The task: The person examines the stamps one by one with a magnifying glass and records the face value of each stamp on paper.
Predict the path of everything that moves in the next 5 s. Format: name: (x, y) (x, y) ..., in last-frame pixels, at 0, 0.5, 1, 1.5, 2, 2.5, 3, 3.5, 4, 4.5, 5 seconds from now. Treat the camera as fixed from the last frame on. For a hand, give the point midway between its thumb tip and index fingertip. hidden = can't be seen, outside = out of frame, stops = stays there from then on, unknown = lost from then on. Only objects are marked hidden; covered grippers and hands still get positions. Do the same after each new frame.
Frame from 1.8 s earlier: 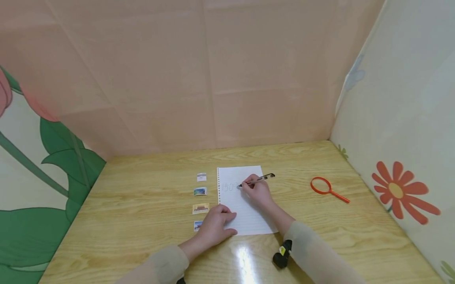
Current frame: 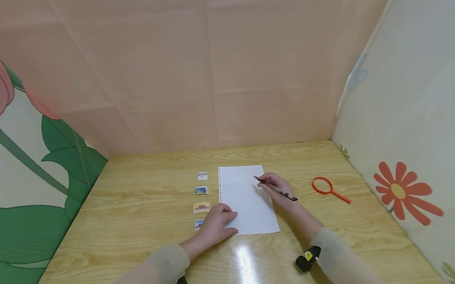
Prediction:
black ballpoint pen: (275, 189) (280, 194) (287, 196) (296, 197) stops
right hand: (268, 182) (280, 180) (287, 182) (298, 181) (297, 183) (296, 184) (298, 184) (303, 183) (322, 181) (337, 184) (342, 189)

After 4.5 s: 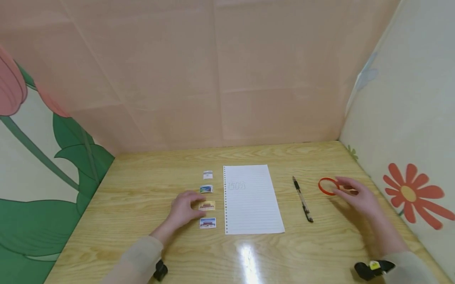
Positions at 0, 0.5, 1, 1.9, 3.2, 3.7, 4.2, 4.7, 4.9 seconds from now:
red magnifying glass: (336, 191) (336, 191) (338, 192) (338, 193) (285, 187) (252, 194) (226, 202) (220, 204) (218, 204)
right hand: (344, 185) (350, 191) (351, 194) (354, 196) (301, 190) (266, 196) (239, 202) (233, 203) (232, 204)

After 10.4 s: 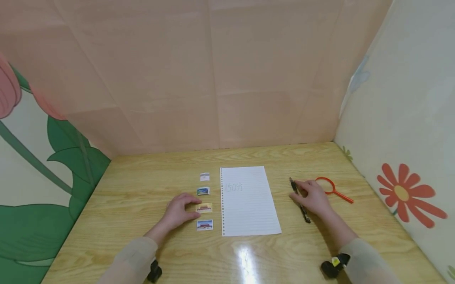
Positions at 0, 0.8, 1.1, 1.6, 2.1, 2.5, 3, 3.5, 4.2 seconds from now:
black ballpoint pen: (299, 200) (304, 196) (303, 193) (299, 195) (291, 195) (291, 185) (284, 179) (273, 176) (270, 176)
left hand: (209, 209) (209, 209) (210, 208) (228, 207) (253, 213) (259, 208) (256, 210) (256, 211) (252, 215)
right hand: (302, 189) (305, 188) (305, 186) (299, 183) (292, 181) (285, 178) (275, 178) (266, 179) (265, 180)

